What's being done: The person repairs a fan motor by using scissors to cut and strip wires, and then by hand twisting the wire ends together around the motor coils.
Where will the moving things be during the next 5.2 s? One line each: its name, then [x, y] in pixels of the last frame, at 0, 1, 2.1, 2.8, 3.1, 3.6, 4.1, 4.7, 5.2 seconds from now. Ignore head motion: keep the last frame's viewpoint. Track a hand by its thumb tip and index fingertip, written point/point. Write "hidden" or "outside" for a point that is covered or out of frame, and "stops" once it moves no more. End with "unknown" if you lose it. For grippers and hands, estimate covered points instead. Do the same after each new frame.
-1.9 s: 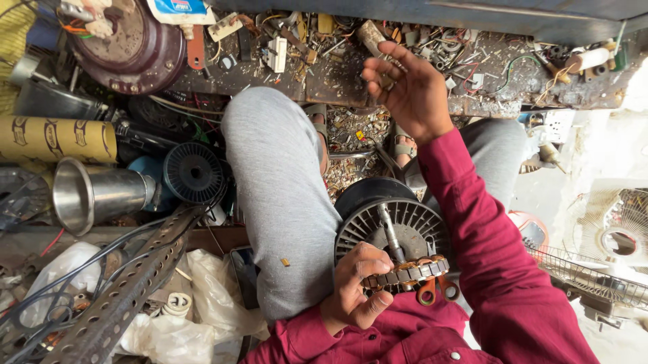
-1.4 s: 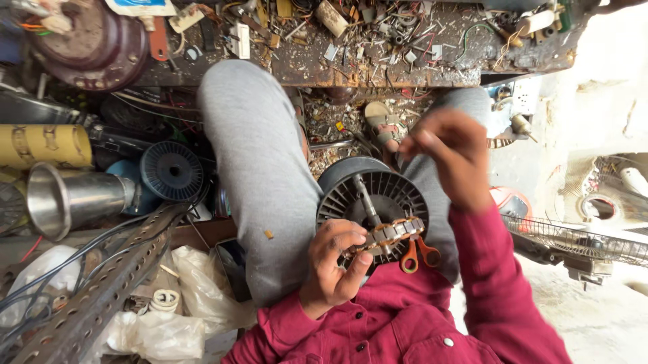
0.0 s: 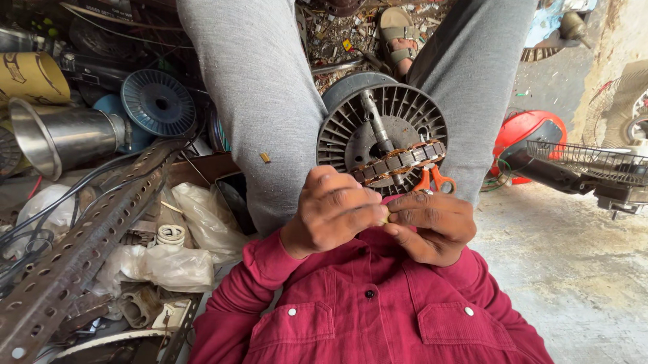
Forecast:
copper-wound motor stator with shaft: [397, 163] [413, 153] [417, 152] [403, 155] [391, 152] [408, 159] stops
small yellow insulation strip: [384, 218] [395, 175] [401, 170] [397, 167] [392, 163] [396, 181] [411, 228] hidden hidden
left hand: [385, 221]/[384, 210] [380, 183]/[377, 168] [382, 182]/[379, 168] [373, 183]/[373, 170] [364, 180]/[363, 165] [360, 197]/[355, 188] [404, 238]/[398, 234] [407, 246]/[407, 244] [385, 235]/[390, 234]
right hand: [389, 223]/[396, 215] [392, 177]/[409, 180] [398, 174]/[414, 177] [394, 170]/[411, 171] [382, 174]/[403, 163] [406, 182]/[412, 174] [419, 231]/[421, 226] [412, 236]/[415, 234] [410, 243]/[403, 238]

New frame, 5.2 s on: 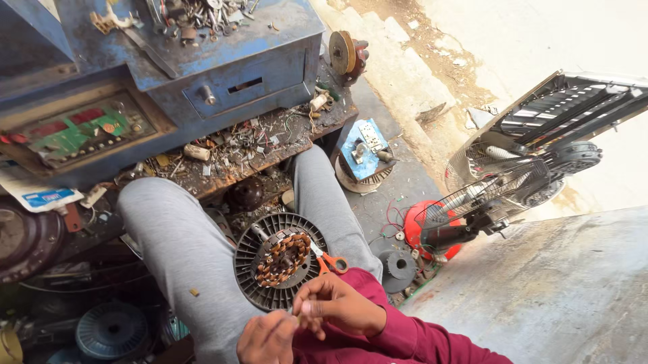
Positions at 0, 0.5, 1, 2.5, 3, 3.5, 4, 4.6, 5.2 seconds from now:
left hand: [292, 322]/[292, 317] [297, 322]/[289, 319] [291, 320]/[291, 319] [272, 319]/[274, 317] [272, 320]/[278, 317] [276, 315]/[273, 317] [289, 317]/[280, 317] [293, 316]/[288, 314] [293, 313]/[293, 314]

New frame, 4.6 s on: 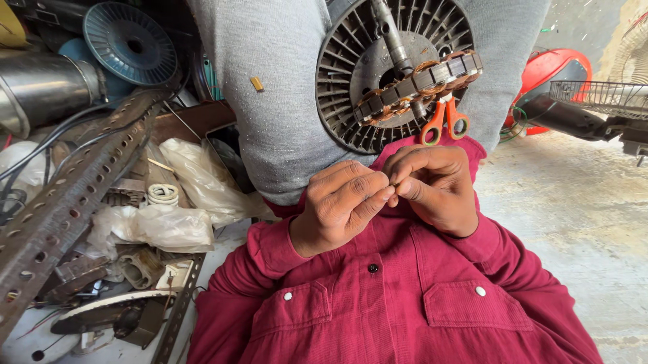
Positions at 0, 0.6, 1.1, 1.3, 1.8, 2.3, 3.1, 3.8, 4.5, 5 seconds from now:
copper-wound motor stator with shaft: [418, 87] [418, 87] [418, 87] [418, 87] [418, 87] [418, 87] [418, 87] [400, 116] [393, 108] [400, 113]
small yellow insulation strip: [394, 186] [394, 180] [386, 184] [383, 185] [383, 178] [374, 185] [393, 179] [397, 134] [380, 123] [392, 139]
left hand: [391, 188]/[385, 183] [391, 183]/[387, 180] [392, 178]/[384, 174] [381, 177]/[376, 183] [375, 178]/[370, 177] [371, 182]/[370, 187] [383, 178]/[383, 171] [357, 116]/[348, 89] [356, 112]/[352, 77] [369, 123]/[363, 101]
right hand: [403, 186]/[397, 182] [400, 186]/[401, 182] [390, 177]/[395, 168] [389, 185]/[394, 183] [388, 181]/[388, 178] [420, 175]/[419, 173] [403, 195]/[403, 175] [387, 134]/[390, 134] [381, 137]/[380, 127] [409, 138]/[421, 142]

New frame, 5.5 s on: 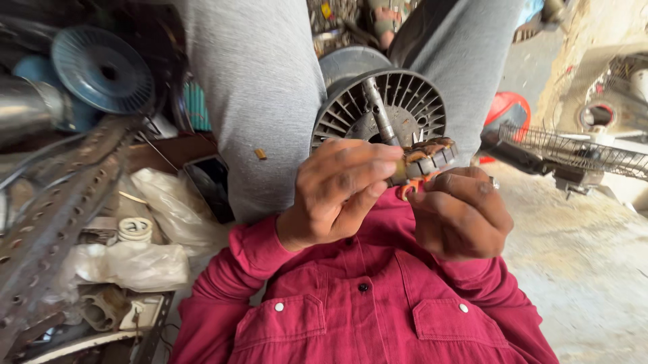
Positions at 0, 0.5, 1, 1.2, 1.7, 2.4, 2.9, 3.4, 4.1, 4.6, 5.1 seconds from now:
copper-wound motor stator with shaft: [413, 160] [393, 141] stops
small yellow insulation strip: [400, 168] [371, 137] hidden hidden hidden hidden hidden hidden hidden [360, 199] [362, 197]
orange-handled scissors: [411, 186] [411, 186] [411, 186] [426, 170] [451, 165] [449, 160] [414, 216] [413, 220] [396, 236] [378, 241] [384, 242]
left hand: [388, 184]/[394, 166] [324, 129]/[323, 114] [355, 133]/[353, 137] [359, 131]/[357, 136] [364, 116]/[384, 104] [286, 139]/[278, 123] [310, 156]/[304, 145] [313, 175]/[309, 158] [332, 204]/[315, 194] [354, 206]/[343, 163] [354, 204]/[347, 168]
right hand: [405, 181]/[416, 189] [494, 129]/[496, 121] [468, 150]/[471, 149] [445, 171]/[447, 162] [427, 181]/[433, 160] [423, 167]/[439, 138] [379, 221]/[410, 166] [379, 233]/[392, 173] [372, 249]/[379, 197] [367, 250]/[372, 203] [369, 252]/[373, 204]

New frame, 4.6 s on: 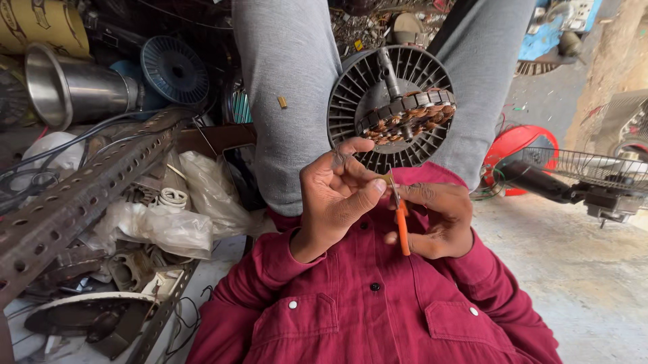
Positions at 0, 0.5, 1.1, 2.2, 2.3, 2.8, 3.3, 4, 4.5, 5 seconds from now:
small yellow insulation strip: [385, 179] [386, 179] [382, 174] [387, 182] [392, 186] [406, 190] [425, 202] [421, 207] stops
orange-handled scissors: [400, 210] [402, 210] [401, 209] [434, 140] [437, 141] [440, 135] stops
left hand: [378, 184]/[371, 143] [378, 183]/[374, 149] [377, 179]/[372, 171] [379, 187]/[363, 170] [383, 190]/[360, 178] [399, 191]/[375, 182] [419, 202]/[391, 194] [416, 206]/[405, 207] [415, 212]/[395, 221] [416, 213]/[393, 222]
right hand: [388, 239]/[395, 189] [390, 238]/[397, 188] [391, 235]/[398, 187] [431, 151]/[436, 128] [434, 144]/[441, 126] [428, 167]/[429, 157] [437, 201]/[429, 197] [430, 208]/[423, 204] [427, 209]/[420, 207] [423, 208]/[417, 208]

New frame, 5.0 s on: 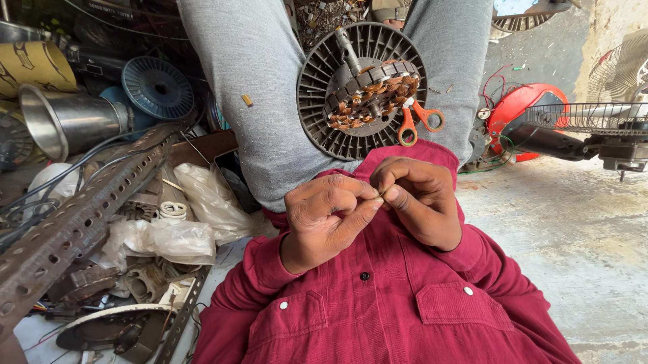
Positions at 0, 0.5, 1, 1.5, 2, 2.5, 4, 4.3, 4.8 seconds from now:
small yellow insulation strip: [382, 195] [381, 189] [383, 186] [378, 182] [375, 180] [375, 174] [367, 174] [365, 175] [362, 177]
left hand: [377, 199]/[353, 211] [374, 191]/[342, 201] [377, 189]/[343, 201] [373, 185]/[344, 200] [372, 179]/[358, 182] [326, 165]/[339, 163] [365, 176]/[361, 180] [361, 182]/[357, 182] [348, 185]/[345, 184]
right hand: [387, 192]/[383, 193] [393, 185]/[386, 185] [393, 184]/[385, 182] [383, 183]/[379, 184] [380, 181]/[380, 176] [384, 168]/[381, 175] [376, 172]/[382, 175] [369, 185]/[373, 188] [355, 192]/[357, 180]

